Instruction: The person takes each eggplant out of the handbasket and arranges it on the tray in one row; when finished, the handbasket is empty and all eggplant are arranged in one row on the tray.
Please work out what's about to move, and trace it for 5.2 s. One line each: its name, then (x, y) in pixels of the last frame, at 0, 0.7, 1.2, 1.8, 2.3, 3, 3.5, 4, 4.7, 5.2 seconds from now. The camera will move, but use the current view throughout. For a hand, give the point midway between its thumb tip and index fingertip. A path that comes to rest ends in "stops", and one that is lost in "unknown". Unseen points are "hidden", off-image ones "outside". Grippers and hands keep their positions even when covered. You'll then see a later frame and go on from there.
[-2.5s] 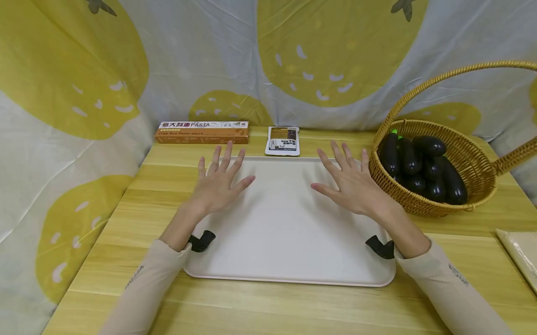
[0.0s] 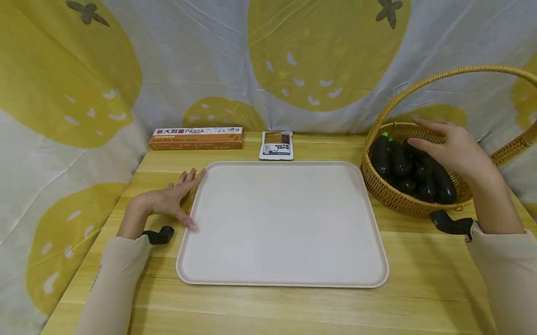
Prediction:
dark purple eggplant: (416, 148) (416, 148) (416, 148) (417, 143) (417, 144) (416, 148) (394, 171) (314, 172) (227, 182) (215, 183)
right hand: (408, 126) (409, 132) (406, 136) (412, 140) (412, 140) (413, 144) (389, 166) (307, 175) (216, 185) (202, 189)

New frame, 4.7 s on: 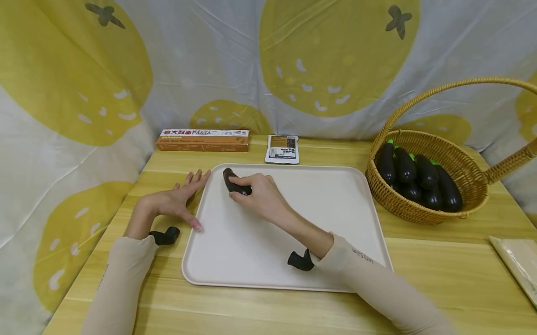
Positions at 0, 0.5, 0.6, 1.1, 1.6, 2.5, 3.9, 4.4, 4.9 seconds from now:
dark purple eggplant: (236, 183) (223, 184) (222, 187) (214, 194) stops
right hand: (224, 186) (209, 190) (208, 193) (203, 196) (200, 193) (198, 193) (243, 177) (313, 171) (378, 160)

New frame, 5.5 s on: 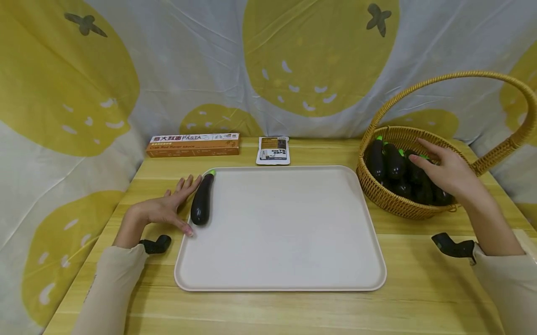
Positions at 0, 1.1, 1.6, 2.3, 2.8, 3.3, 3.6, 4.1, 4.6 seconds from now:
dark purple eggplant: (415, 169) (415, 169) (414, 167) (413, 167) (412, 166) (415, 164) (417, 163) (413, 165) (384, 180)
right hand: (410, 144) (410, 154) (412, 156) (412, 157) (414, 157) (416, 154) (422, 153) (417, 157) (390, 173)

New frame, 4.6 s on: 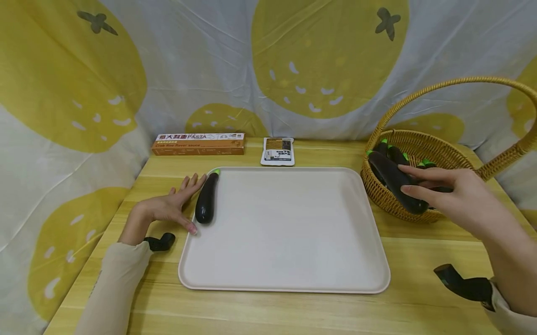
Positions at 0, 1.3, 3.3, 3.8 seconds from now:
dark purple eggplant: (397, 182) (255, 189) (221, 196) (221, 196)
right hand: (396, 176) (249, 186) (215, 189) (216, 189)

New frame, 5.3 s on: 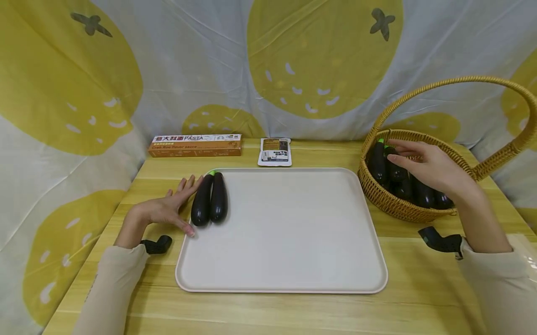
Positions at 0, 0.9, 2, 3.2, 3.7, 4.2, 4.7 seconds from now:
dark purple eggplant: (395, 165) (395, 165) (395, 164) (399, 165) (412, 173) (398, 189) (313, 184)
right hand: (383, 148) (393, 146) (392, 151) (399, 151) (408, 157) (389, 175) (303, 172)

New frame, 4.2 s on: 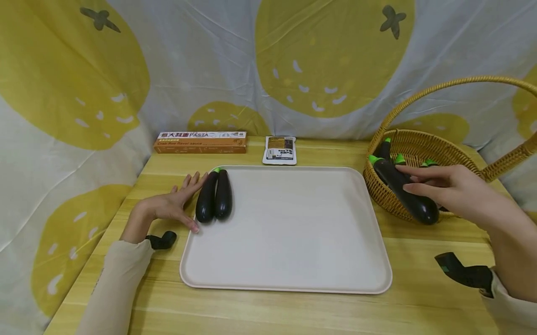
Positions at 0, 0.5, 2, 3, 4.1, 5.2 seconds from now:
dark purple eggplant: (405, 190) (319, 183) (240, 192) stops
right hand: (396, 176) (309, 171) (230, 182) (230, 185) (259, 172) (389, 158)

